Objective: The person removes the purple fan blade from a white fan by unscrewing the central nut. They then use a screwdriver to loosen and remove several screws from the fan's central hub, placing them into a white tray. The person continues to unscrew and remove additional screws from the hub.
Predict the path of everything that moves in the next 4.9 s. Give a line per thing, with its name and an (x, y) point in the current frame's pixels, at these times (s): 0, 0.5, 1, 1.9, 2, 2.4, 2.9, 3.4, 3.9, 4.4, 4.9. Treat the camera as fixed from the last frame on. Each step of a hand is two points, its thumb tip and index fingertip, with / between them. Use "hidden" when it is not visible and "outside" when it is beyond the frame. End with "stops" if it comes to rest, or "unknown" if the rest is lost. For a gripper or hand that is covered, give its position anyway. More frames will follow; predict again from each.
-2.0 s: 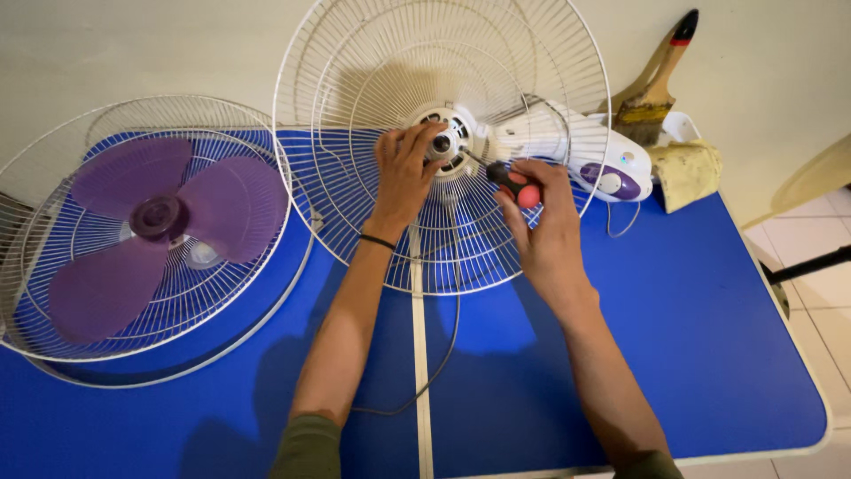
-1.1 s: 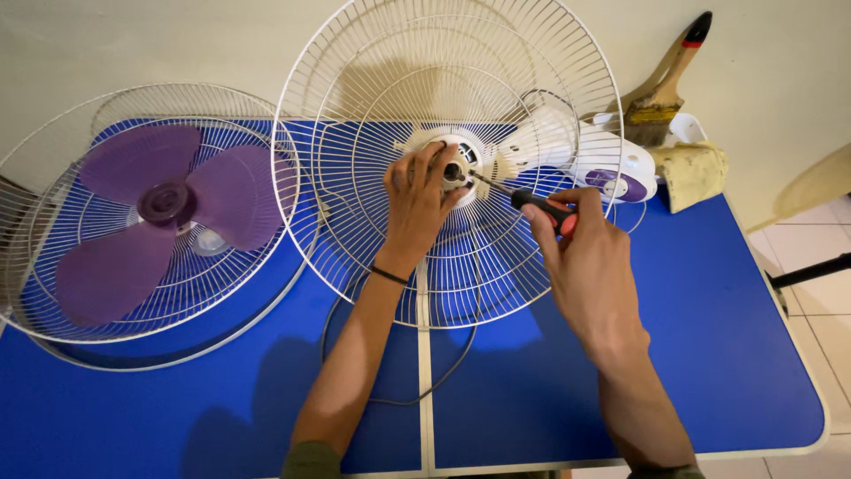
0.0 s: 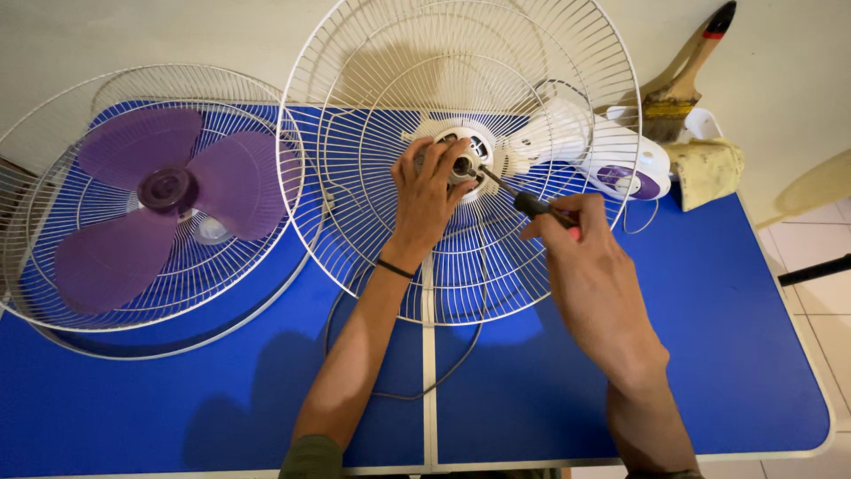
red and black screwdriver: (528, 205) (529, 203) (539, 195) (533, 195) (540, 193) (533, 193) (542, 190) (540, 190) (533, 195) (531, 199) (540, 194)
left hand: (477, 187)/(466, 143) (477, 189)/(466, 144) (474, 185)/(462, 141) (475, 188)/(464, 145) (475, 186)/(465, 144) (473, 186)/(462, 143) (474, 185)/(462, 143) (473, 187)/(463, 144) (474, 186)/(464, 143) (473, 186)/(461, 142) (475, 190)/(446, 133)
right hand: (546, 241)/(530, 221) (538, 233)/(550, 210) (553, 212)/(568, 193) (542, 233)/(555, 203) (537, 227)/(575, 184) (545, 224)/(549, 202) (561, 199)/(575, 186) (549, 207)/(569, 181) (542, 233)/(541, 203) (541, 235)/(545, 212) (563, 203)/(585, 188)

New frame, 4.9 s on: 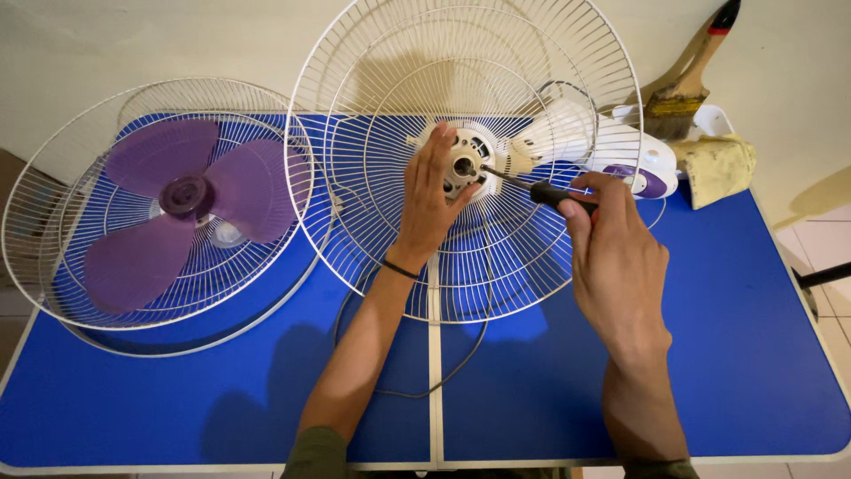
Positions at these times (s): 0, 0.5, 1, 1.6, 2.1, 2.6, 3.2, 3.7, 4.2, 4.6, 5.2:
red and black screwdriver: (543, 193) (535, 200) (534, 198) (545, 193) (549, 197) (546, 193) (557, 186) (555, 184) (552, 192) (527, 202) (530, 200)
left hand: (481, 190)/(451, 134) (485, 194)/(451, 135) (476, 186)/(470, 142) stops
right hand: (566, 202)/(588, 186) (547, 230)/(556, 199) (545, 231)/(556, 201) (560, 217)/(574, 191) (566, 215)/(583, 186) (558, 217)/(581, 186) (576, 199)/(595, 179) (576, 194)/(594, 177) (568, 203)/(602, 183) (535, 246)/(528, 222) (541, 236)/(549, 210)

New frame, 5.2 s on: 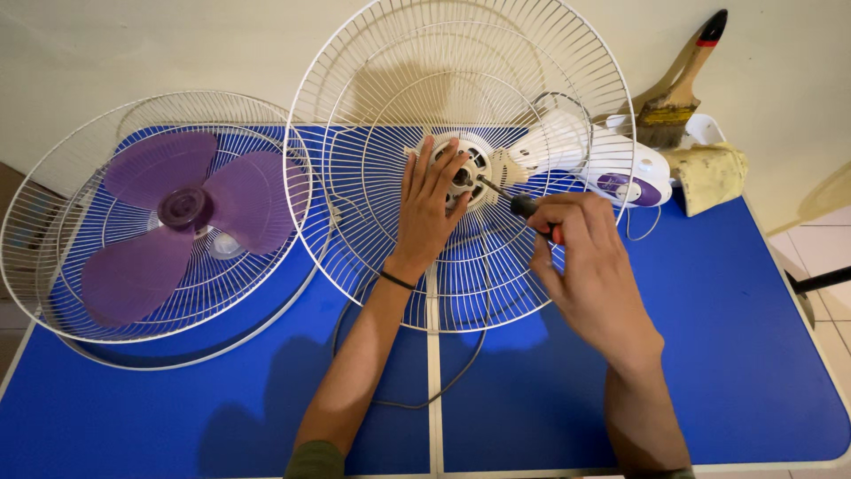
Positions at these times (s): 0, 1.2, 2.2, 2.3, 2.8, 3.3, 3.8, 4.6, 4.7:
red and black screwdriver: (523, 206) (532, 201) (541, 202) (543, 203) stops
right hand: (534, 242)/(542, 216) (535, 221)/(550, 204) (551, 239)/(561, 213) (558, 239)/(568, 214) (556, 229)/(571, 208) (560, 229)/(575, 208) stops

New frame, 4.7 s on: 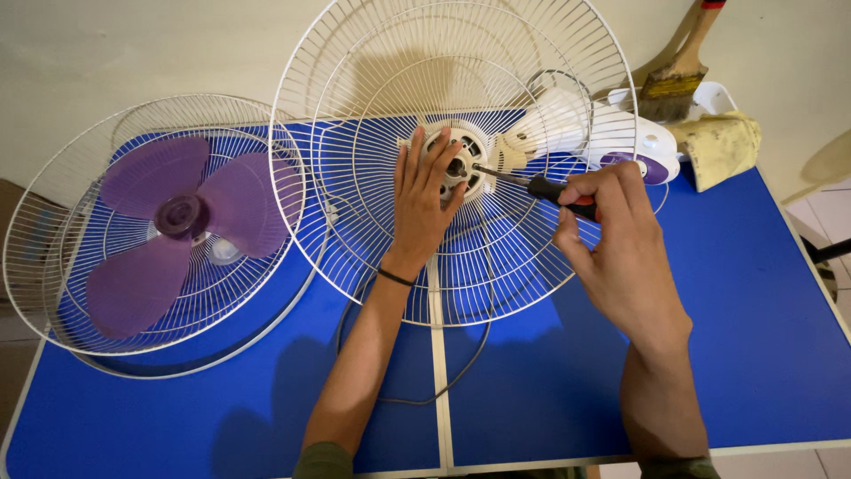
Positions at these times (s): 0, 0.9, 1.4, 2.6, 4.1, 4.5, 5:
red and black screwdriver: (541, 188) (543, 185) (542, 184) (550, 186) (560, 201) (575, 197) (688, 160)
small metal screw: (476, 166) (475, 165) (475, 165) (475, 164) (464, 178) (467, 183) (530, 216)
left hand: (468, 184)/(458, 142) (469, 183)/(459, 142) (469, 182)/(459, 140) (474, 185)/(459, 141) (457, 184)/(453, 173) (463, 187)/(462, 175) (522, 226)/(522, 214)
right hand: (558, 215)/(572, 193) (562, 209)/(575, 187) (561, 210)/(573, 189) (572, 214)/(588, 192) (594, 226)/(617, 206) (621, 219)/(647, 195) (785, 130)/(784, 99)

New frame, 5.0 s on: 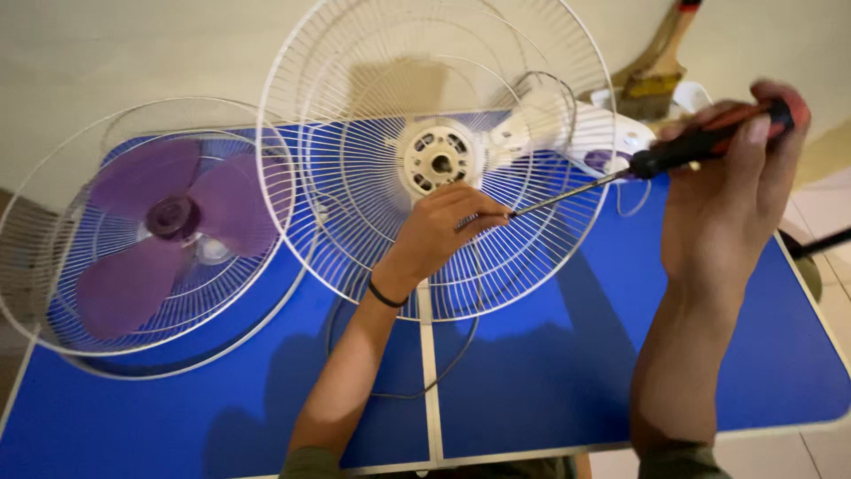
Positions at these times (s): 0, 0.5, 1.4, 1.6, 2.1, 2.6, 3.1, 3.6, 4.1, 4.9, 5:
red and black screwdriver: (658, 158) (686, 206) (747, 185) (741, 162) (689, 140) (687, 142) (729, 160) (718, 205) (681, 223) (684, 185) (682, 187)
small metal screw: (509, 216) (626, 211) (706, 175) (708, 162) hidden hidden hidden hidden hidden hidden hidden
white plastic tray: (672, 109) (672, 109) (672, 109) (672, 109) (672, 109) (672, 109) (672, 109) (672, 109) (672, 109) (651, 137) (651, 136)
yellow cloth: (702, 146) (702, 146) (702, 146) (702, 146) (702, 146) (702, 146) (702, 146) (702, 146) (702, 146) (687, 160) (685, 158)
left hand: (502, 226)/(501, 214) (619, 217)/(615, 206) (697, 194)/(703, 169) (702, 209)/(700, 164) (707, 203)/(684, 153) (713, 199)/(689, 155) (713, 220)/(712, 195) (696, 247)/(708, 236) (644, 249)/(652, 242) (671, 212)/(673, 216) (670, 211)/(671, 216)
right hand: (747, 127)/(747, 97) (645, 217)/(658, 186) (712, 182)/(720, 179) (711, 160)/(718, 156) (670, 142)/(674, 138) (670, 142)/(673, 140) (695, 149)/(702, 146) (724, 179)/(722, 162) (764, 222)/(710, 212) (697, 133)/(723, 127) (706, 136)/(715, 142)

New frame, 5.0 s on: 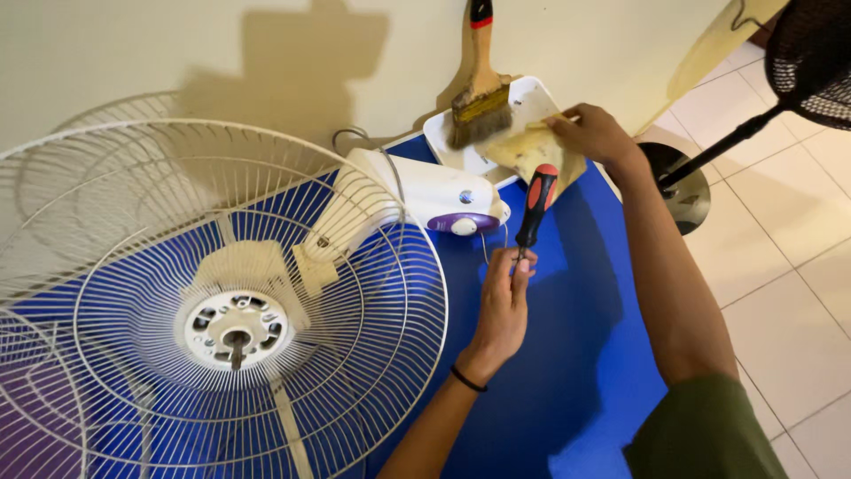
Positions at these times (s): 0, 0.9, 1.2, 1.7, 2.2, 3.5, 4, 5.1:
red and black screwdriver: (531, 224) (533, 221) (534, 219) (539, 219) (540, 211) (534, 189) (534, 194) (542, 343)
white plastic tray: (499, 137) (492, 147) (491, 151) (518, 164) (529, 169) (529, 169) (539, 180) (568, 331)
yellow cloth: (541, 152) (549, 157) (554, 172) (573, 202) (581, 205) (581, 205) (584, 214) (565, 391)
left hand: (525, 260)/(532, 258) (527, 254)/(534, 251) (527, 254)/(535, 248) (532, 255)/(539, 247) (533, 248)/(540, 239) (534, 220)/(538, 210) (532, 226)/(537, 215) (527, 379)/(533, 366)
right hand: (552, 124)/(566, 121) (563, 102)/(577, 116) (543, 141)/(557, 131) (582, 161)/(588, 148) (550, 115)/(561, 97) (488, 79)/(507, 50) (584, 145)/(574, 130) (648, 356)/(647, 334)

